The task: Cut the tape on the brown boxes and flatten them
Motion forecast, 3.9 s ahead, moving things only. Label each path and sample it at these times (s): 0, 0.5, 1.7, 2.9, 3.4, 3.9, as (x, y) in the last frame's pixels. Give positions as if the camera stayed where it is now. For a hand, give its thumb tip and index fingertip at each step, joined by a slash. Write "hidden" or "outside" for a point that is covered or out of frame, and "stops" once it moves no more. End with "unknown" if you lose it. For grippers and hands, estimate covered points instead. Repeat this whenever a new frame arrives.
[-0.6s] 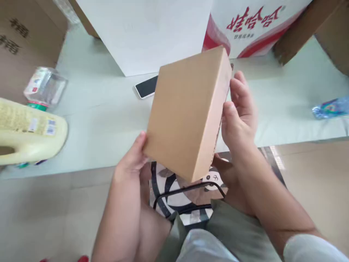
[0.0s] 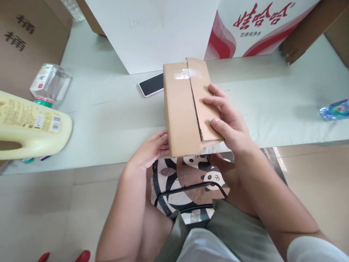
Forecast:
small brown taped cardboard box: (191, 108) (170, 138) (183, 140) (194, 140) stops
silver utility knife: hidden (215, 115) (276, 90) (217, 135) (222, 136) (246, 132)
left hand: (175, 135)/(177, 131) (141, 134)/(121, 108) (156, 124)/(146, 110) (171, 127)/(162, 113) (172, 128)/(161, 113) (170, 129)/(160, 110)
right hand: (210, 123)/(199, 103) (196, 145)/(177, 130) (243, 101)/(262, 83) (208, 132)/(196, 129) (213, 132)/(200, 130) (251, 128)/(228, 123)

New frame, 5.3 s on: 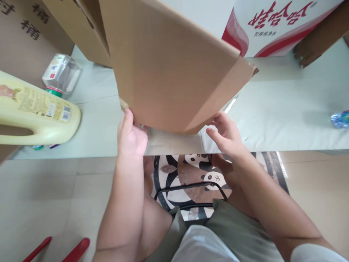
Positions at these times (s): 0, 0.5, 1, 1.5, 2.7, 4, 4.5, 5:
small brown taped cardboard box: (177, 69) (183, 99) (185, 95) (187, 100) (172, 109) (181, 100) (267, 67) outside
left hand: (127, 105)/(133, 103) (140, 109)/(144, 110) (149, 114)/(147, 109) (145, 117)/(147, 131) (129, 107)/(136, 107) (128, 112)/(133, 112) (149, 117)/(151, 121) (156, 114)/(157, 117)
right hand: (206, 128)/(204, 119) (205, 142)/(207, 105) (199, 134)/(207, 123) (232, 114)/(222, 118) (231, 112)/(231, 108) (232, 134)/(238, 134) unknown

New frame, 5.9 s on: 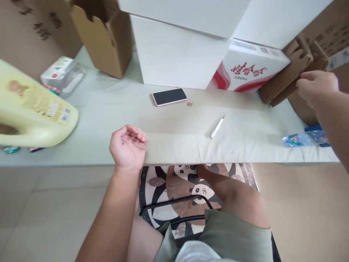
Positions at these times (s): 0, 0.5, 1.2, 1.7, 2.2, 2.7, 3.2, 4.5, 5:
small brown taped cardboard box: (105, 38) (105, 38) (120, 77) (190, 137) (189, 142) (191, 142) (190, 144) (205, 117) (201, 124)
left hand: (127, 125)/(133, 134) (66, 138)/(75, 148) (55, 139)/(71, 145) (134, 130)/(137, 114) (160, 123)/(162, 132) (170, 127)/(159, 111) (165, 125)/(168, 123) unknown
right hand: (295, 84)/(293, 84) (131, 54)/(121, 50) (141, 80)/(145, 86) (218, 141)/(218, 138) (223, 144)/(226, 134) (234, 154)/(220, 144) (218, 159)/(214, 149) (230, 134)/(233, 117) (216, 142)/(212, 125)

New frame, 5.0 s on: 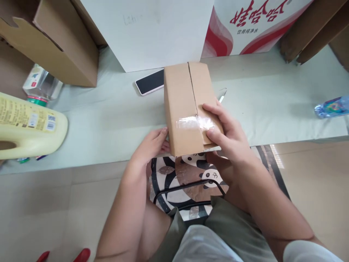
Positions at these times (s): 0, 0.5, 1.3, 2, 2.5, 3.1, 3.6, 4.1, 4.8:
small brown taped cardboard box: (191, 109) (175, 118) (174, 118) (178, 117) (178, 116) (178, 117) (178, 117) (176, 115) (168, 102)
silver utility knife: (222, 98) (222, 98) (217, 110) (250, 139) (222, 142) (189, 146) (220, 137) (245, 129) (231, 127)
left hand: (171, 127)/(171, 132) (164, 140)/(171, 119) (160, 138)/(169, 119) (170, 140)/(175, 118) (169, 141)/(174, 118) (169, 139)/(176, 119) (169, 138)/(175, 119) (166, 139)/(171, 120) (119, 125)/(144, 115)
right hand: (201, 132)/(198, 109) (194, 137)/(185, 122) (207, 127)/(209, 124) (235, 156)/(219, 140) unknown

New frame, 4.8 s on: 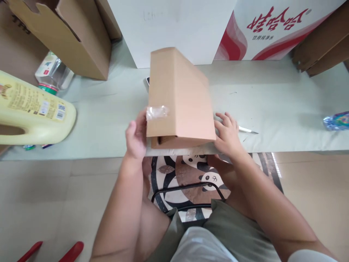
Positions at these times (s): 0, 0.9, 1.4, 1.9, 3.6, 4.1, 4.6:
small brown taped cardboard box: (180, 100) (191, 103) (193, 106) (174, 109) hidden hidden outside
left hand: (134, 119)/(157, 111) (157, 118)/(156, 116) (155, 120)/(151, 119) (134, 114)/(132, 120) (150, 115)/(153, 117) (149, 115)/(151, 117) (143, 113)/(149, 118)
right hand: (209, 129)/(207, 122) (213, 129)/(220, 114) (244, 120)/(232, 123) (229, 121)/(228, 127) unknown

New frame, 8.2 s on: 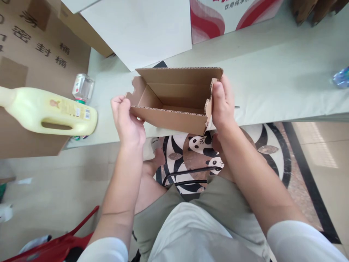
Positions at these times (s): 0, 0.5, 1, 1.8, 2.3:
small brown cardboard box with notched flaps: (174, 100) (182, 107) (182, 107) (187, 111) (185, 111)
left hand: (127, 100)/(124, 105) (128, 113)/(137, 109) (142, 106)/(136, 99) (146, 105)/(149, 96) (146, 106)/(151, 98)
right hand: (216, 85)/(203, 81) (205, 95)/(205, 89) (212, 94)/(205, 88) (208, 99)/(201, 104) (214, 101)/(201, 97)

